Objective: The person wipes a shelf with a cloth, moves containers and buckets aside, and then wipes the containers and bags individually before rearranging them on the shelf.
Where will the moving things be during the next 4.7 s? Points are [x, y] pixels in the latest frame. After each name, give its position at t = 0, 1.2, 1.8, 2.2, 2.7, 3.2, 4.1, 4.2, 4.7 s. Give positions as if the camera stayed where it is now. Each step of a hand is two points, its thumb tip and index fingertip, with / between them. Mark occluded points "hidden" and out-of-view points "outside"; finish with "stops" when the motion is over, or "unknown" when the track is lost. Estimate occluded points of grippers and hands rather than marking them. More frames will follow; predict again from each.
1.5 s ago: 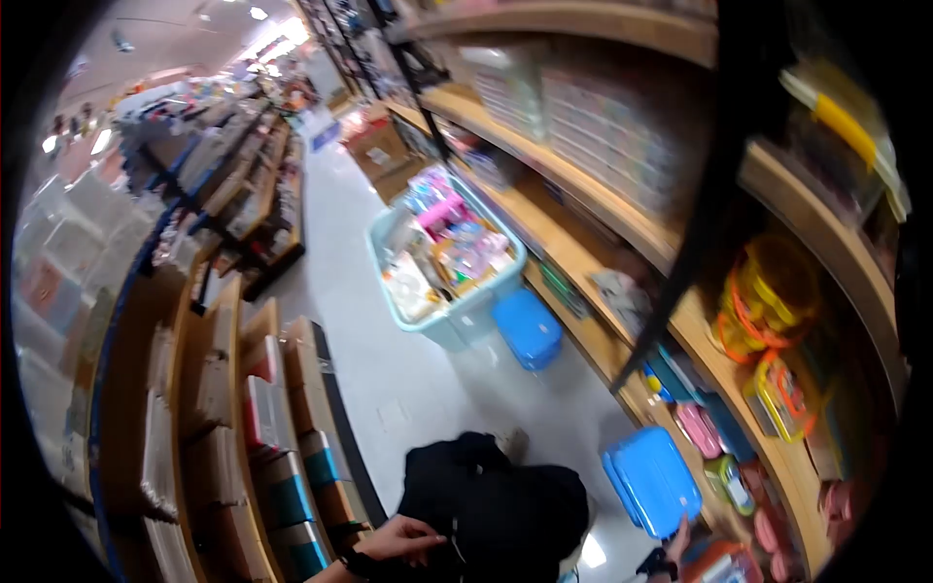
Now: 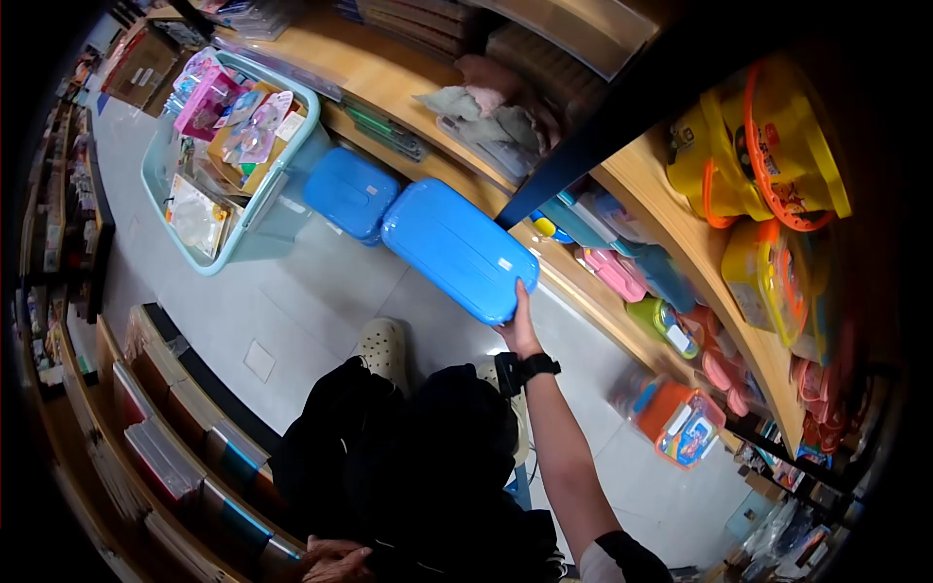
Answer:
orange lidded toy boxes with colorful label: [679, 423] [679, 423] [679, 423] [683, 423] [673, 422] [619, 409] [618, 398] [619, 398] [620, 405]
left hand: [363, 548]/[365, 552] [382, 540]/[379, 543] [388, 551]/[386, 554] [331, 558]/[335, 561] [322, 557]/[327, 561] [336, 559]/[341, 563] [337, 559]/[343, 561] [331, 563]/[339, 566] [312, 569]/[322, 572]
right hand: [521, 281]/[507, 284] [648, 443]/[634, 431] [634, 444]/[627, 436] [631, 417]/[626, 413] [616, 404]/[612, 407] [558, 391]/[552, 385] [639, 459]/[628, 452] [646, 449]/[638, 442] [632, 437]/[628, 428]

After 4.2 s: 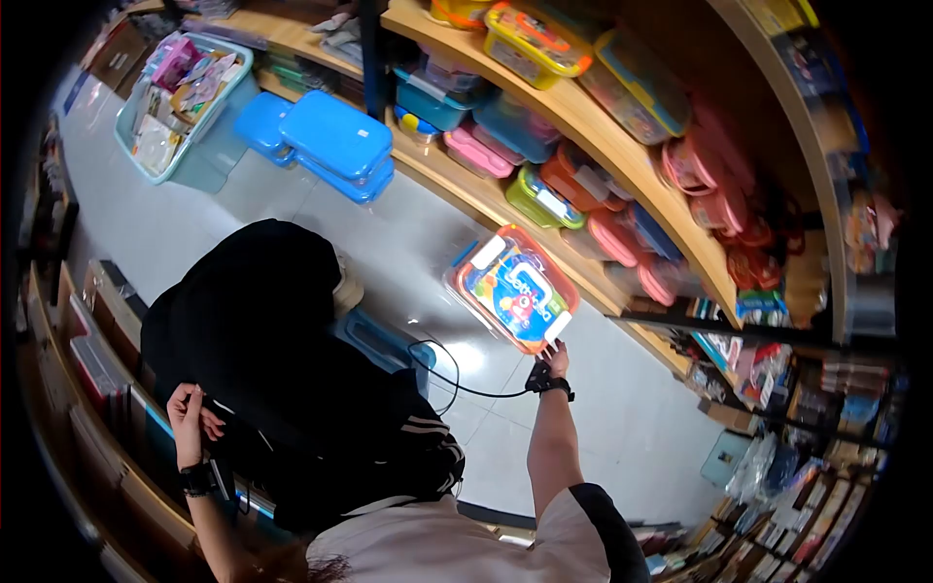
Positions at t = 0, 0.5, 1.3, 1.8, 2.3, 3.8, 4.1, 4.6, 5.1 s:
orange lidded toy boxes with colorful label: [518, 289] [518, 292] [511, 289] [441, 277] [344, 250] [243, 180] stops
left hand: [194, 384]/[203, 395] [190, 425]/[200, 435] [192, 444]/[200, 454] [188, 449]/[198, 460] [189, 447]/[196, 458] [203, 427]/[212, 432] [243, 402]/[246, 395] [341, 417]/[337, 410] [286, 306]/[288, 315]
right hand: [559, 340]/[551, 338] [539, 327]/[535, 321] [527, 330]/[517, 328] [471, 313]/[461, 312] [386, 277]/[379, 279] [463, 338]/[459, 332] [473, 342]/[466, 335] [560, 239]/[551, 229] [487, 84]/[472, 81]

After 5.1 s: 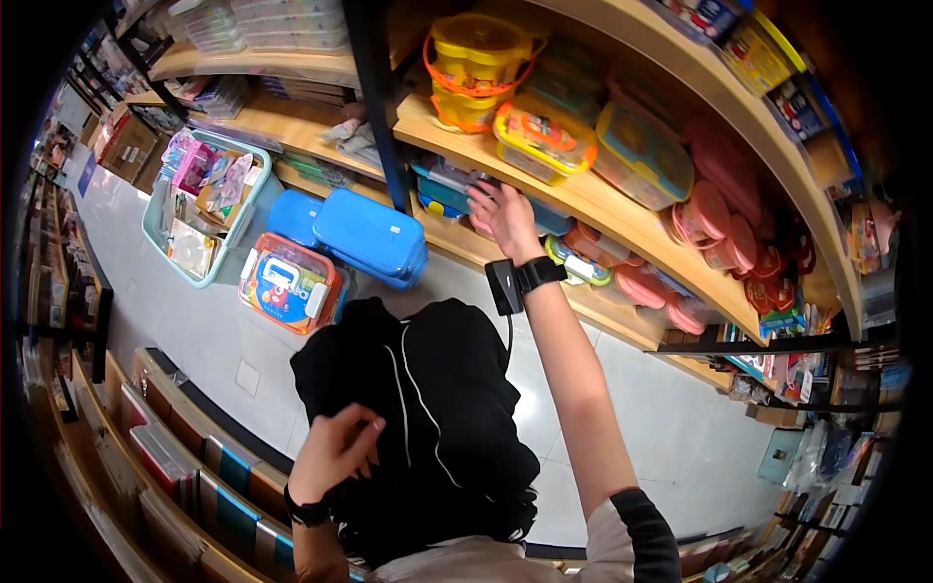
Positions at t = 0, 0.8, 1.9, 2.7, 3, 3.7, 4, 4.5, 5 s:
pink lidded box with handle: hidden hidden [542, 220] [551, 291] [553, 344] [566, 411] [568, 403] [556, 402] [570, 416]
left hand: [377, 427]/[378, 431] [379, 448]/[374, 442] [386, 443]/[381, 442] [371, 433]/[381, 417] [448, 437]/[441, 368] [540, 444]/[524, 381] [542, 431]/[523, 377] [540, 434]/[488, 363] [552, 439]/[489, 365]
right hand: [504, 182]/[489, 179] [577, 200]/[565, 195] [558, 236]/[556, 233] [577, 351]/[569, 341] [584, 411]/[575, 393] [613, 488]/[623, 450] [628, 477]/[651, 439] [595, 431]/[610, 404] [609, 421]/[622, 415]

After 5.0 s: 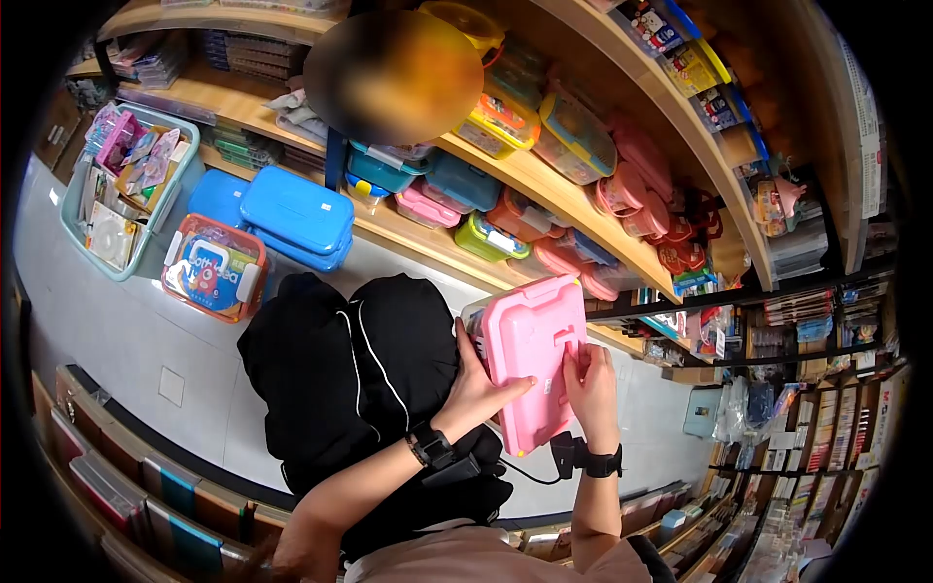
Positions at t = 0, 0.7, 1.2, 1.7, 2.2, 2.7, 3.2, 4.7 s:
pink lidded box with handle: [532, 361] [497, 331] [441, 314] [433, 315] [434, 320] [442, 299] stops
grey and pink cleaning cloth: [294, 111] [294, 111] [294, 111] [294, 111] [294, 111] [294, 111] [294, 97] [422, 324]
left hand: [525, 382]/[453, 321] [455, 425]/[450, 367] [265, 405]/[262, 404] [267, 397]/[263, 394] [269, 397]/[273, 393] [325, 408]/[332, 392] [299, 395]/[308, 384] [212, 406]/[214, 410]
right hand: [571, 359]/[581, 353] [505, 329]/[513, 330] [441, 306]/[446, 310] [437, 312]/[441, 319] [444, 315]/[448, 320] [396, 194]/[394, 180] [290, 112]/[293, 102] [409, 347]/[406, 334]

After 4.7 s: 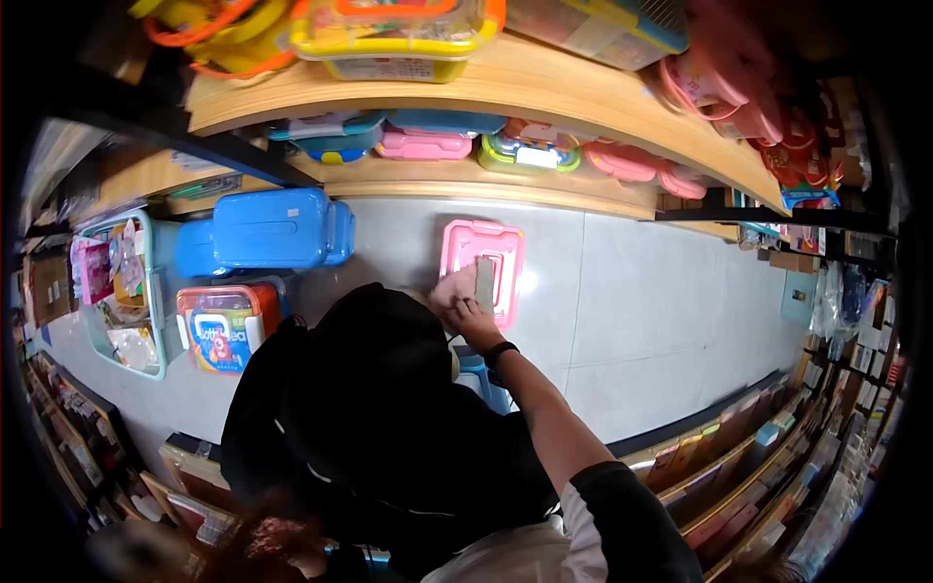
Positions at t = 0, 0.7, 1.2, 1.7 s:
grey and pink cleaning cloth: [465, 289] [734, 377] [709, 434] [495, 246]
left hand: [256, 517]/[261, 514] outside [387, 443]/[410, 425] [451, 327]/[460, 300]
right hand: [456, 323]/[449, 308] [751, 413]/[769, 368] [746, 453]/[749, 432] [491, 268]/[491, 243]

